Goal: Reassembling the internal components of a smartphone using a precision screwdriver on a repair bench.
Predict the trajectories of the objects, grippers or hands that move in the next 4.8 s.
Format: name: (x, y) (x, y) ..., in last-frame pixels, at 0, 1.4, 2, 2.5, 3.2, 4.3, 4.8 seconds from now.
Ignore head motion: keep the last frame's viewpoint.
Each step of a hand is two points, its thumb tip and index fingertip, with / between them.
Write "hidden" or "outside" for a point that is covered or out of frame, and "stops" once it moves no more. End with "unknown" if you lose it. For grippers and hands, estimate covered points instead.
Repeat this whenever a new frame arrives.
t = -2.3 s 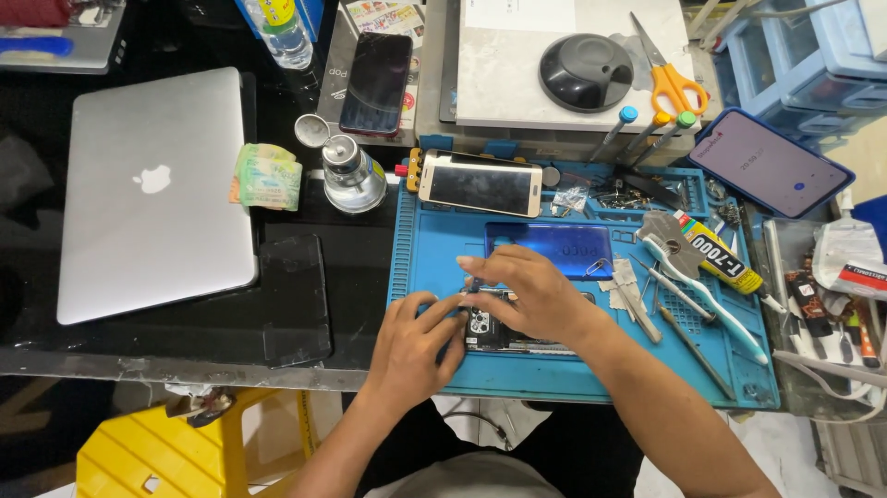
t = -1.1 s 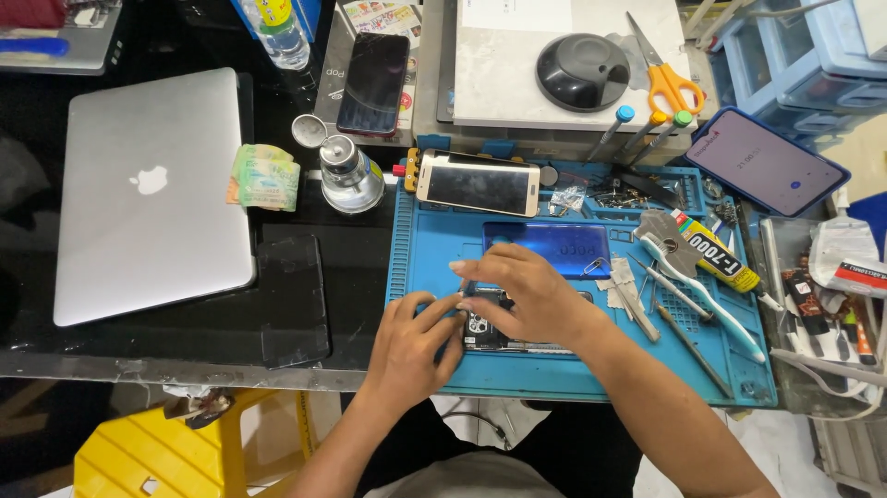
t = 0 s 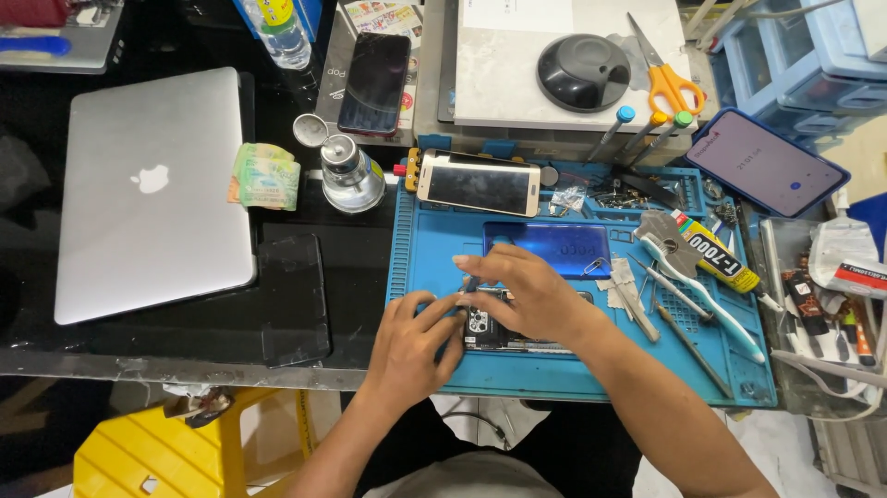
blue precision screwdriver: (470, 282) (475, 278) (538, 213) (541, 207) (502, 215) (506, 222) (509, 220)
left hand: (456, 329)/(462, 323) (456, 331)/(462, 325) (449, 321)/(455, 305) (441, 273)/(444, 264) (443, 251)/(449, 247) (461, 257)/(456, 254) (460, 258)/(457, 254)
right hand: (466, 301)/(457, 263) (464, 296)/(458, 256) (522, 234)/(563, 166) (524, 220)/(576, 155) (486, 229)/(519, 176) (494, 237)/(534, 183) (495, 239)/(534, 184)

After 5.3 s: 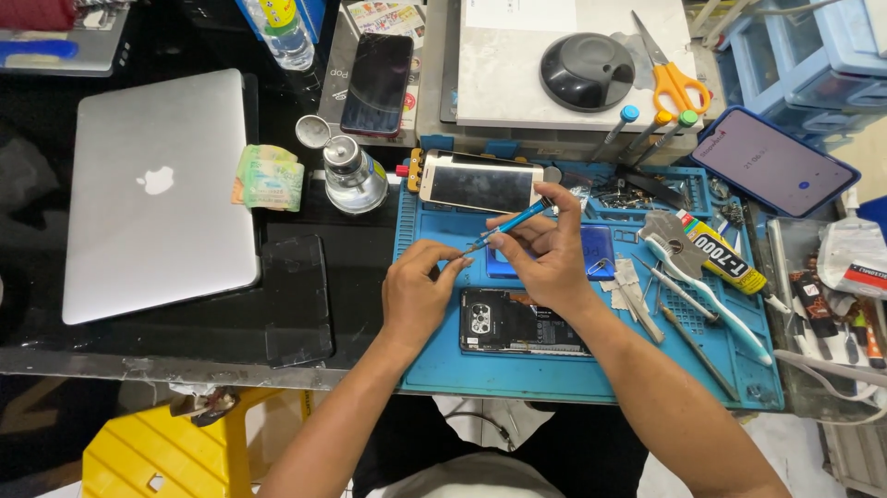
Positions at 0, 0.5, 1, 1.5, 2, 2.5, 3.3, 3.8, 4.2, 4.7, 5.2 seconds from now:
blue precision screwdriver: (513, 221) (513, 223) (549, 218) (542, 237) (532, 271) (534, 272) (520, 269) (517, 279) (517, 268) (507, 274) (512, 276)
black smartphone with back cover removed: (528, 322) (528, 322) (528, 322) (546, 324) stops
left hand: (465, 260)/(461, 255) (466, 263)/(460, 249) (494, 357)/(455, 298) (511, 356)/(474, 300) (506, 357)/(477, 303) (506, 354)/(476, 305) (506, 353)/(492, 307) stops
right hand: (496, 240)/(537, 185) (497, 241)/(540, 184) (528, 234)/(579, 174) (525, 255)/(565, 182) (518, 289)/(544, 237) (526, 283)/(547, 239) (514, 286)/(528, 242) (512, 290)/(514, 262) (510, 283)/(508, 259) (502, 296)/(497, 260) (504, 299)/(502, 262)

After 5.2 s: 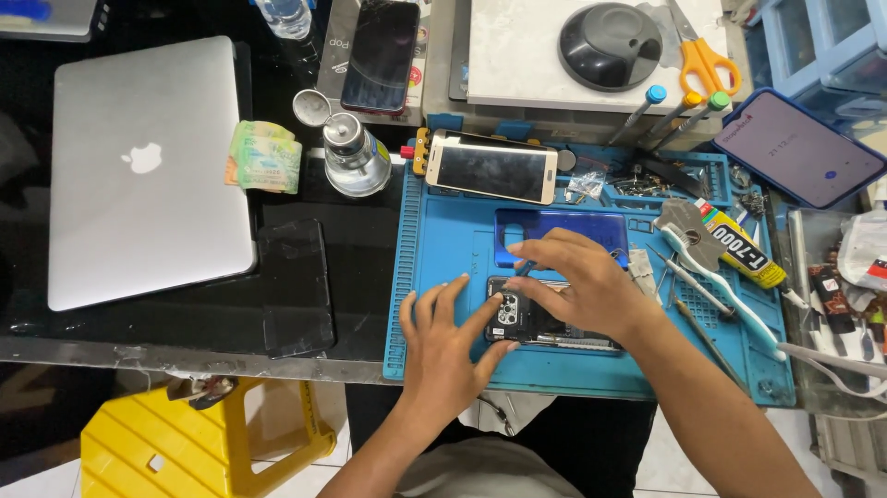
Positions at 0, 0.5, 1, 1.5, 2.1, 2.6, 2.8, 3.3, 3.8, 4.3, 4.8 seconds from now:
blue precision screwdriver: (521, 267) (520, 272) (521, 272) (521, 271) (519, 271) (520, 270) (521, 270) (519, 271) (521, 272) (529, 261) (521, 226)
right hand: (512, 290)/(511, 252) (519, 284)/(507, 259) (517, 288)/(510, 260) (513, 291)/(513, 256) (513, 292)/(512, 254) (515, 290)/(511, 251) (518, 287)/(512, 249) (511, 289)/(509, 252) (510, 291)/(512, 254) (518, 282)/(525, 233) (506, 247)/(535, 189)

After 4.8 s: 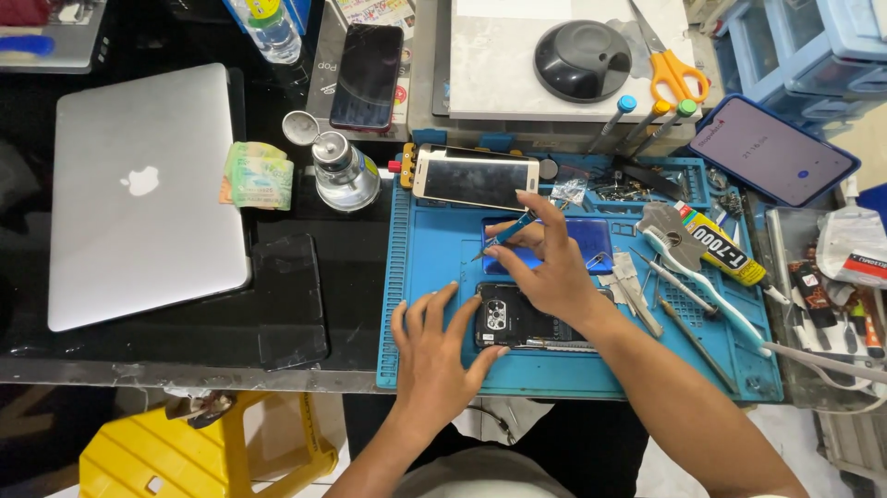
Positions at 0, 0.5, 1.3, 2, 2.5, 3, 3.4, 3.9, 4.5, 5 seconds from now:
blue precision screwdriver: (506, 234) (504, 232) (517, 238) (516, 240) (516, 241) (544, 256) (534, 267) stops
left hand: (504, 347)/(477, 300) (504, 348)/(476, 300) (484, 297)/(465, 271) (477, 287)/(474, 285) (478, 288)/(473, 284) (470, 287)/(467, 283) (470, 288)/(467, 284) (471, 288)/(468, 285) (468, 283)/(467, 281) (465, 269)/(470, 263)
right hand: (492, 254)/(517, 198) (489, 252)/(512, 199) (503, 255)/(538, 187) (502, 260)/(537, 189) (500, 260)/(534, 191) (527, 277)/(546, 212) (520, 289)/(522, 235) (521, 288)/(521, 234) (520, 290)/(518, 240) (519, 291)/(515, 240)

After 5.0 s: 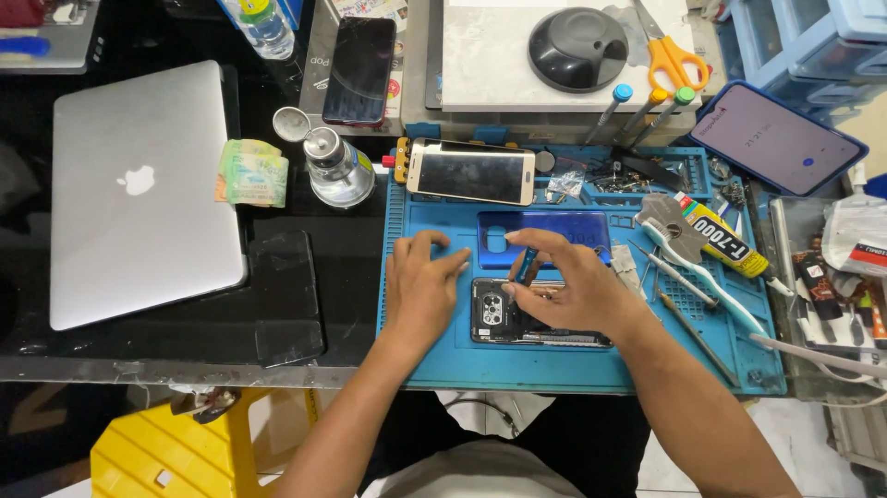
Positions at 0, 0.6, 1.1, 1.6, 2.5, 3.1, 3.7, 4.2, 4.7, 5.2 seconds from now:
blue precision screwdriver: (524, 267) (524, 289) (510, 298) (519, 295) (517, 289) (515, 299) stops
left hand: (460, 265)/(466, 259) (509, 347)/(507, 324) (506, 344)/(508, 323) (518, 352)/(516, 322) stops
right hand: (514, 287)/(508, 236) (524, 283)/(522, 252) (514, 306)/(507, 283) (523, 294)/(518, 275) (511, 310)/(507, 269) (512, 315)/(509, 287) (516, 307)/(516, 280) (519, 301)/(520, 278) (521, 301)/(521, 278) (523, 294)/(518, 278)

